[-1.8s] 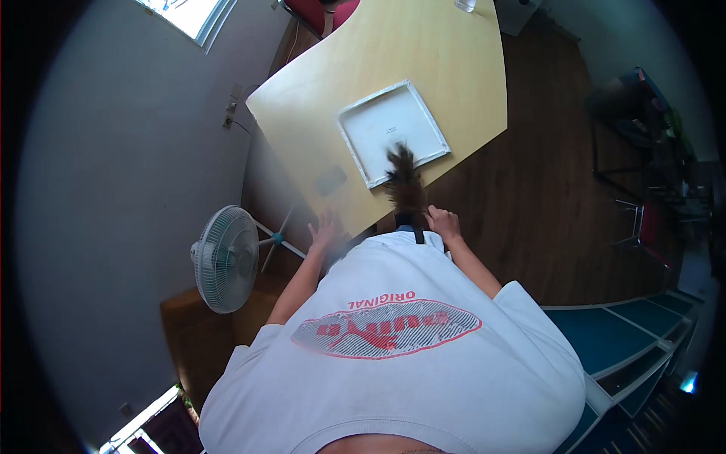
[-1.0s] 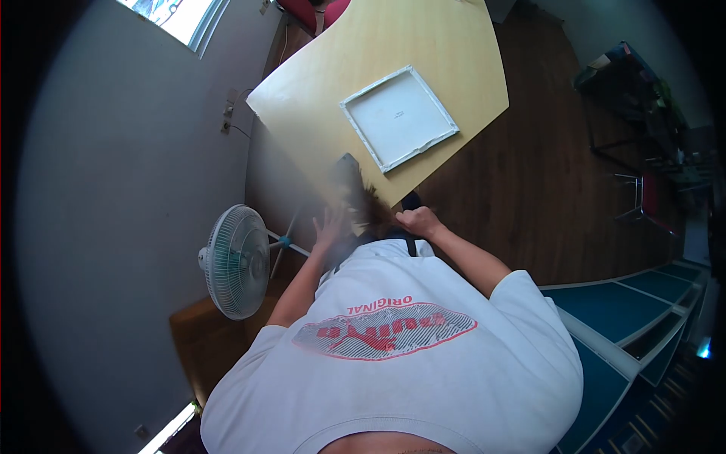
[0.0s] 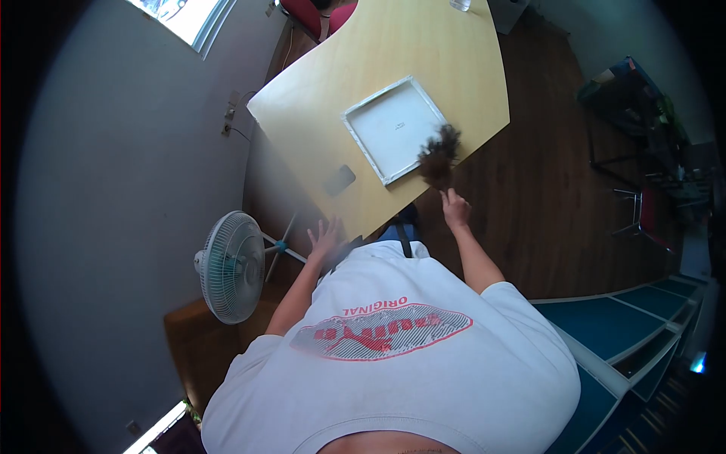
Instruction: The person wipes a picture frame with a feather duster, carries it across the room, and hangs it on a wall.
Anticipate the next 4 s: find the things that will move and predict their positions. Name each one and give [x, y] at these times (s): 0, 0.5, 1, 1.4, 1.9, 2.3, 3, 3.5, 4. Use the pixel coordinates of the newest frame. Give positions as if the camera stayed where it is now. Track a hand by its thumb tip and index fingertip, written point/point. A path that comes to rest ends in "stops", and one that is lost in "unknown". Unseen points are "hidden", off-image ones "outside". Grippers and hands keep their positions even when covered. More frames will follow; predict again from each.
brown feather duster: [439, 162] [500, 186] [522, 188] [516, 186] [509, 186] [520, 203] [509, 186] [516, 194] [512, 187]
left hand: [347, 243]/[338, 217] [390, 193]/[381, 185] [421, 165]/[418, 162] [417, 160]/[417, 160] [433, 169]/[430, 178] [424, 161]/[429, 164] [415, 167]/[410, 166] [424, 169]/[424, 173] [362, 188]/[362, 187]
right hand: [442, 192]/[450, 197] [495, 198]/[495, 206] [518, 201]/[518, 209] [513, 201]/[515, 207] [508, 203]/[510, 211] [516, 219]/[517, 226] [508, 202]/[509, 211] [513, 210]/[514, 217] [512, 203]/[513, 210]

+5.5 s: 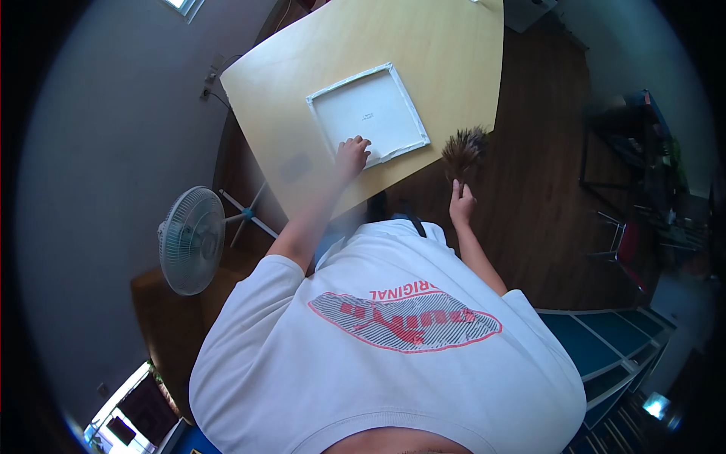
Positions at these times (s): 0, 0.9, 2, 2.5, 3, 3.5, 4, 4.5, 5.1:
brown feather duster: [462, 157] [484, 198] [487, 198] [434, 114] [344, 86] [348, 76] [312, 110] [332, 154] [358, 175]
left hand: [368, 152]/[368, 147] [375, 148]/[380, 145] [368, 135]/[369, 134] [294, 207]/[291, 210] [283, 246]/[284, 250] [269, 246]/[269, 247] [252, 247]/[251, 247] [245, 243]/[244, 244] [260, 232]/[259, 230]
right hand: [456, 181]/[459, 189] [479, 218]/[478, 226] [479, 216]/[479, 224] [422, 135]/[426, 143] [360, 105]/[369, 108] [352, 100]/[360, 103] [327, 139]/[335, 137] [340, 191]/[347, 189] [369, 212]/[379, 213]

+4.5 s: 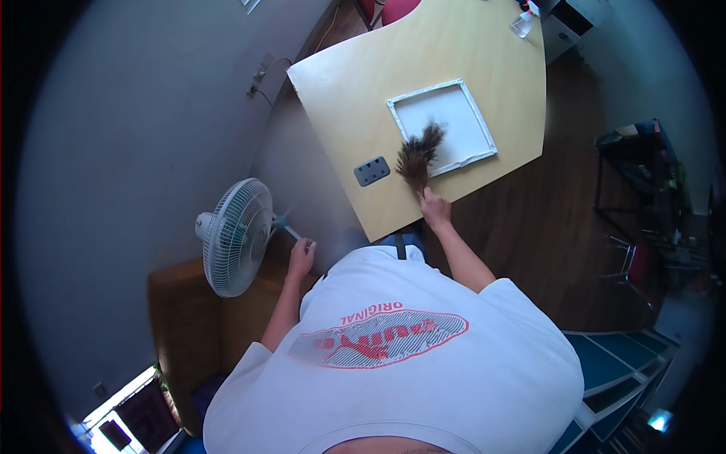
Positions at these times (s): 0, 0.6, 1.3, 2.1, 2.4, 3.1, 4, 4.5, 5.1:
brown feather duster: [416, 161] [442, 184] [477, 162] [464, 96] [399, 118] [427, 203] [547, 157] [412, 132] [401, 197]
white square picture frame: [441, 128] [441, 128] [441, 128] [441, 128] [441, 128] [441, 128] [448, 125] [436, 158] [433, 160]
left hand: [315, 243]/[311, 243] [331, 232]/[328, 231] [336, 225]/[332, 223] [358, 242]/[352, 242] [357, 248]/[353, 249] [354, 217]/[350, 216] [438, 176]/[436, 172] [433, 212]/[428, 206] [378, 204]/[365, 217]
right hand: [422, 197]/[428, 196] [450, 218]/[458, 220] [480, 192]/[486, 196] [457, 115]/[462, 121] [413, 144]/[419, 144] [457, 234]/[462, 233] [542, 175]/[538, 181] [442, 141]/[440, 136] [413, 207]/[414, 209]

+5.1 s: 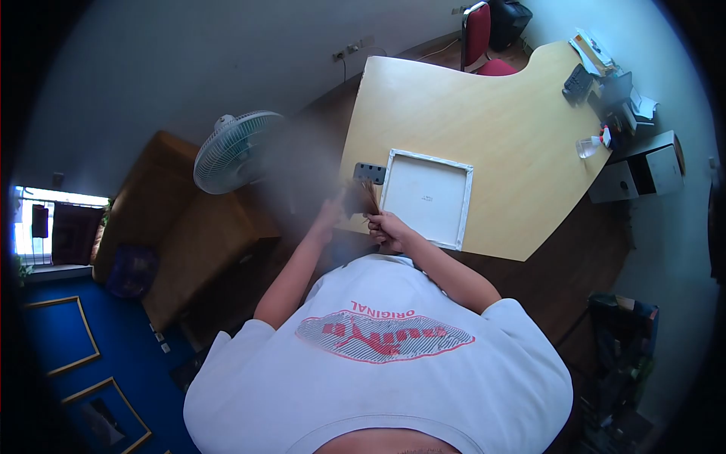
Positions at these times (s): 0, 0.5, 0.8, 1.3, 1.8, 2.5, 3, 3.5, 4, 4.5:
brown feather duster: [364, 196] [392, 204] [450, 193] [440, 185] [446, 192] [436, 212] [427, 211] [456, 206] [452, 191] [457, 201]
left hand: [346, 191]/[333, 199] [354, 211]/[349, 196] [358, 238]/[359, 232] [379, 237]/[373, 223] [374, 229]/[371, 213] unknown
right hand: [367, 211]/[368, 213] [404, 228]/[408, 233] [444, 220]/[439, 227] [450, 207]/[451, 213] [445, 220]/[447, 227] [429, 243]/[425, 249] [425, 242]/[425, 251] [451, 237]/[452, 242] [446, 227]/[446, 235] [443, 234]/[446, 242]

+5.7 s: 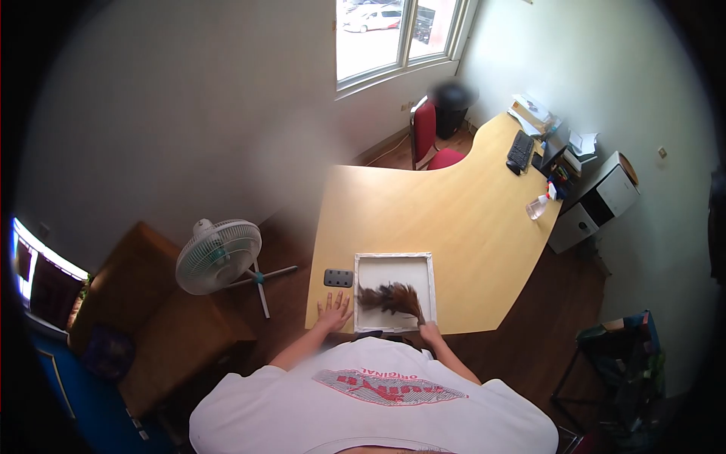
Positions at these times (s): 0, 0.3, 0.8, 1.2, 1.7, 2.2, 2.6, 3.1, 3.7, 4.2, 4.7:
brown feather duster: [398, 299] [405, 281] [404, 295] [395, 309] [422, 305] [429, 277] [382, 282] [381, 289] [392, 296] [382, 287] [371, 274]
right hand: [419, 324]/[422, 329] [423, 303]/[425, 309] [418, 332]/[421, 333] [414, 341]/[417, 343] [433, 338]/[433, 341] [425, 309]/[425, 315] [387, 324]/[391, 314] [383, 329]/[387, 307] [424, 320]/[426, 319] [433, 331]/[432, 331] [438, 338]/[439, 338]

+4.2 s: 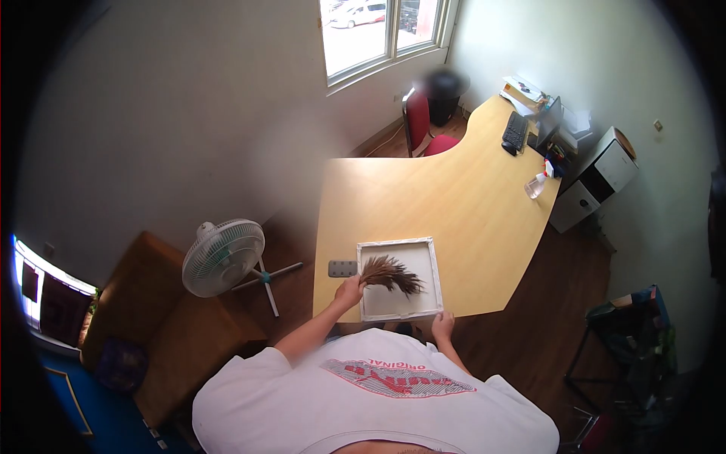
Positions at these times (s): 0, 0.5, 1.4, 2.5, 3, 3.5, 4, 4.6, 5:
brown feather duster: [385, 274] [373, 262] [374, 270] [383, 253] [385, 265] [397, 254] [384, 274] [382, 274] [384, 293]
left hand: [365, 283]/[360, 281] [360, 280]/[354, 276] [357, 284]/[353, 282] [371, 269]/[362, 260] [370, 278]/[364, 275] [380, 269]/[375, 265] [363, 287]/[362, 281] [361, 289]/[358, 286] [361, 310]/[357, 303]
right hand: [439, 314]/[438, 315] [445, 321]/[446, 322] [429, 293]/[443, 281] stops

